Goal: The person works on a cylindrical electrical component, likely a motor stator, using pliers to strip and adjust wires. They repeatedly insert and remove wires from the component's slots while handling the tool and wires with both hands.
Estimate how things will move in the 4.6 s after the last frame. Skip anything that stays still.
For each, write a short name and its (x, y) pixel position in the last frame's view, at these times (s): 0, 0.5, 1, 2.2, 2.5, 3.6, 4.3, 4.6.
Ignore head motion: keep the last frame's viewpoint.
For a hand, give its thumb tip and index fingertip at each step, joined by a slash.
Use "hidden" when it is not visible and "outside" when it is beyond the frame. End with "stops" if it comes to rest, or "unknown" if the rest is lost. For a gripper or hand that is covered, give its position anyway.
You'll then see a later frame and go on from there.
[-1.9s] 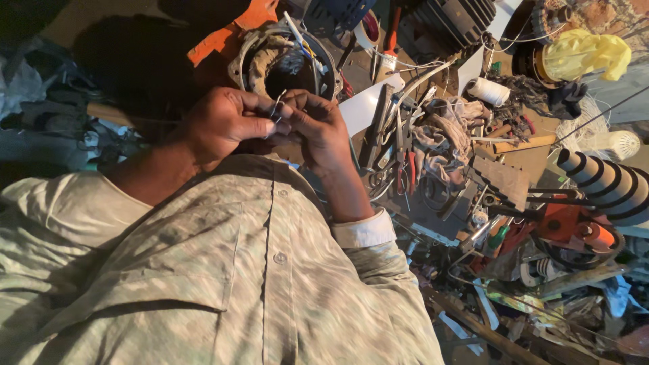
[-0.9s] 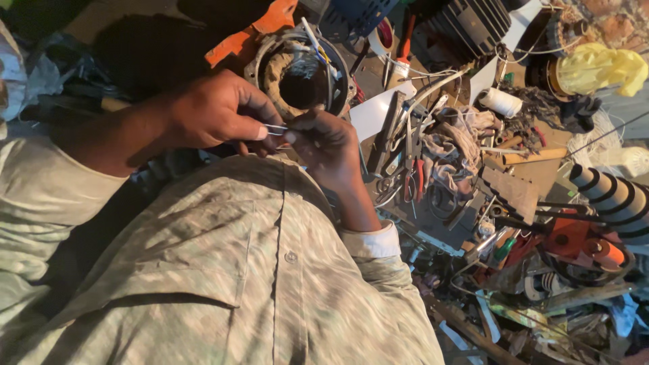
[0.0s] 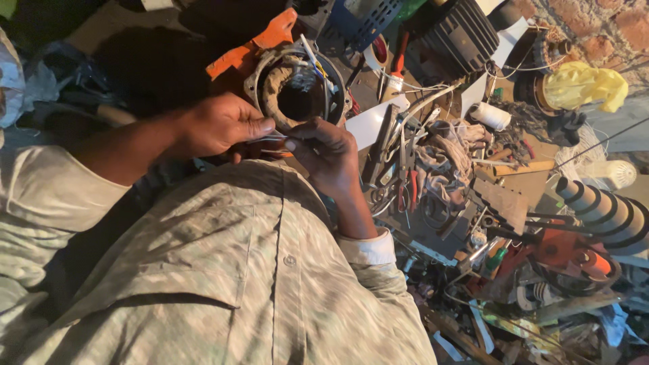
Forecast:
thin white wire: (276, 137) (284, 126) (335, 101) (419, 247) (385, 248) (392, 191) (397, 186) (399, 178)
left hand: (274, 129)/(281, 149) (276, 119)/(275, 128) (208, 7)/(226, 31) (352, 127)/(373, 100) (352, 191)/(368, 166) (384, 191)/(380, 187) (375, 179)/(371, 176) (385, 181)/(388, 160)
right hand: (288, 145)/(290, 140) (294, 141)/(294, 136) (414, 174)/(404, 179) outside (399, 268)/(407, 263) (398, 199)/(403, 196) (421, 196)/(425, 197) (408, 198)/(416, 198)

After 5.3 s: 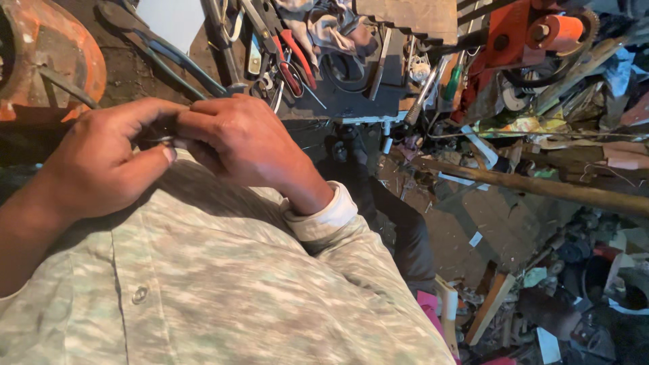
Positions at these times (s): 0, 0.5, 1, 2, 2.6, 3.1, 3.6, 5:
thin white wire: (174, 142) (205, 122) (142, 118) (147, 120) (155, 94) (84, 93) outside outside
left hand: (171, 148)/(184, 121) (191, 126)/(188, 120) (114, 116)/(117, 118) (125, 122)/(122, 121) (144, 99)/(142, 95) (59, 106)/(46, 90) outside outside
right hand: (186, 145)/(183, 132) (227, 127)/(236, 120) (405, 61)/(420, 59) (446, 43)/(466, 36) (344, 70)/(363, 63) (135, 96)/(130, 76) outside (112, 235)/(126, 220)

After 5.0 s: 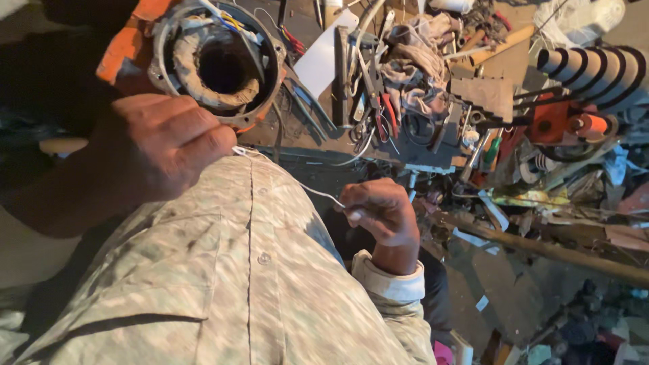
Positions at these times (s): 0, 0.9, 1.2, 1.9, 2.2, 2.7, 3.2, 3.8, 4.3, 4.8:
thin white wire: (289, 178) (231, 104) (231, 92) (288, 110) (276, 120) (273, 129) (284, 91) (276, 91) (281, 88) (279, 83)
left hand: (227, 143)/(223, 138) (222, 81)/(233, 83) (214, 80)/(228, 84) (274, 115)/(266, 107) (268, 124)/(258, 113) (250, 134)/(251, 124) (268, 126)/(270, 111) (261, 111)/(284, 87) (284, 109)/(283, 98) (284, 103)/(284, 94)
right hand: (349, 216)/(352, 209) (289, 160)/(294, 159) (284, 156)/(286, 161) (296, 141)/(296, 134) (293, 134)/(293, 125) (297, 132)/(293, 123) (315, 111)/(317, 109) (301, 115)/(302, 115) (298, 107)/(300, 109) (294, 107)/(297, 111)

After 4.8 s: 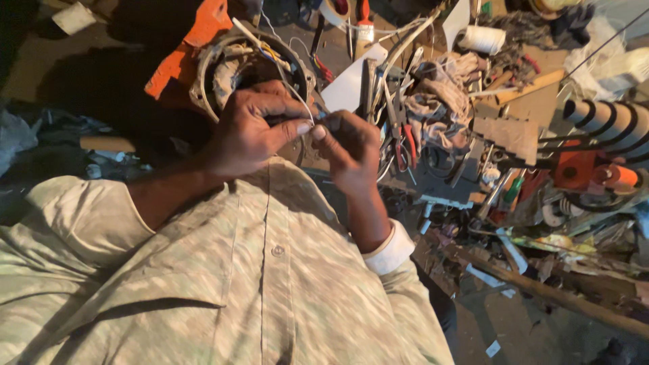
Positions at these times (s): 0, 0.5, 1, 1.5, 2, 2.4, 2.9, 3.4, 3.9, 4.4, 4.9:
thin white wire: (305, 108) (299, 116) (287, 123) (279, 122) (221, 106) (208, 117) (232, 111) (237, 102) (242, 96) (240, 90) (258, 101)
red-handled pliers: (403, 137) (403, 137) (403, 137) (403, 137) (397, 131) (415, 119) (422, 123) (343, 146) (319, 129) (318, 134) (358, 169)
left hand: (307, 127)/(308, 119) (295, 123)/(294, 123) (283, 135)/(286, 132) (276, 134)/(278, 133) (222, 116)/(223, 115) (206, 129)/(207, 125) (226, 119)/(230, 116) (238, 114)/(242, 109) (242, 108)/(252, 107) (234, 97)/(246, 93) (252, 117)/(259, 115)
right hand: (315, 131)/(318, 135) (337, 129)/(340, 120) (298, 145)/(304, 134) (325, 144)/(319, 139) (395, 128)/(409, 126) (415, 115)/(426, 116) (437, 142)/(416, 139) (365, 175)/(351, 147) (346, 144)/(337, 124) (341, 158)/(339, 139) (378, 217)/(347, 184)

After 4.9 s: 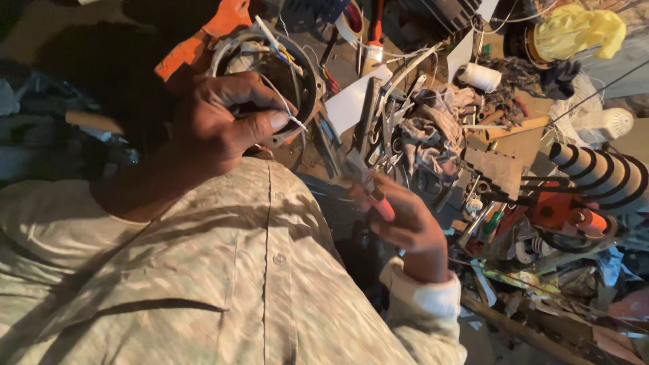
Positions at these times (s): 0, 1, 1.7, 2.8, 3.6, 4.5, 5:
thin white wire: (287, 109) (296, 113) (291, 109) (300, 113) stops
red-handled pliers: (367, 185) (352, 172) (363, 166) (353, 207) (368, 177) stops
left hand: (280, 123)/(286, 122) (287, 128)/(294, 125) (283, 119)/(289, 118) (291, 125)/(296, 123) (296, 124)/(296, 125) stops
right hand: (378, 232)/(353, 197) (364, 203)/(363, 180) (366, 192)/(365, 166) (384, 253)/(357, 220) (361, 179)/(380, 171) (373, 205)/(367, 176) (362, 176)/(378, 172)

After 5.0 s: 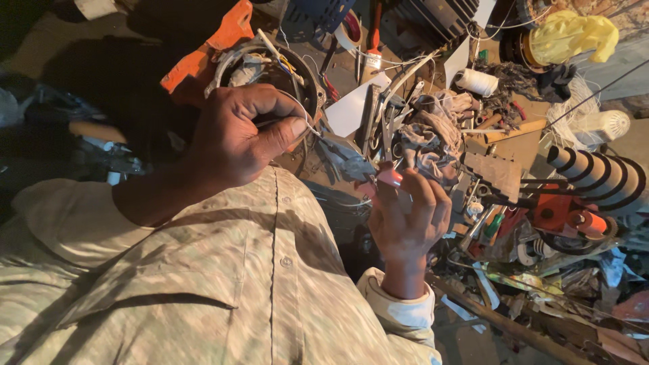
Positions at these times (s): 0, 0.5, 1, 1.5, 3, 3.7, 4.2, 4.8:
thin white wire: (305, 120) (310, 138) (299, 120) (302, 124) (299, 128) (300, 138) (269, 120) (301, 139)
red-handled pliers: (372, 176) (350, 207) (372, 175) (371, 175) (368, 179) (356, 195) (369, 157) hidden
left hand: (302, 124)/(301, 126) (304, 144)/(307, 139) (293, 127)/(294, 126) (296, 129)/(296, 130) (292, 135)/(294, 132) (287, 144)/(294, 139) (262, 117)/(268, 117) (283, 137)/(293, 142)
right hand: (365, 178)/(381, 173) (374, 245)/(352, 226) (373, 198)/(375, 178) (364, 181)/(380, 174) (371, 201)/(372, 181) (371, 223)/(365, 209) (368, 184)/(368, 176) (351, 142)/(353, 130)

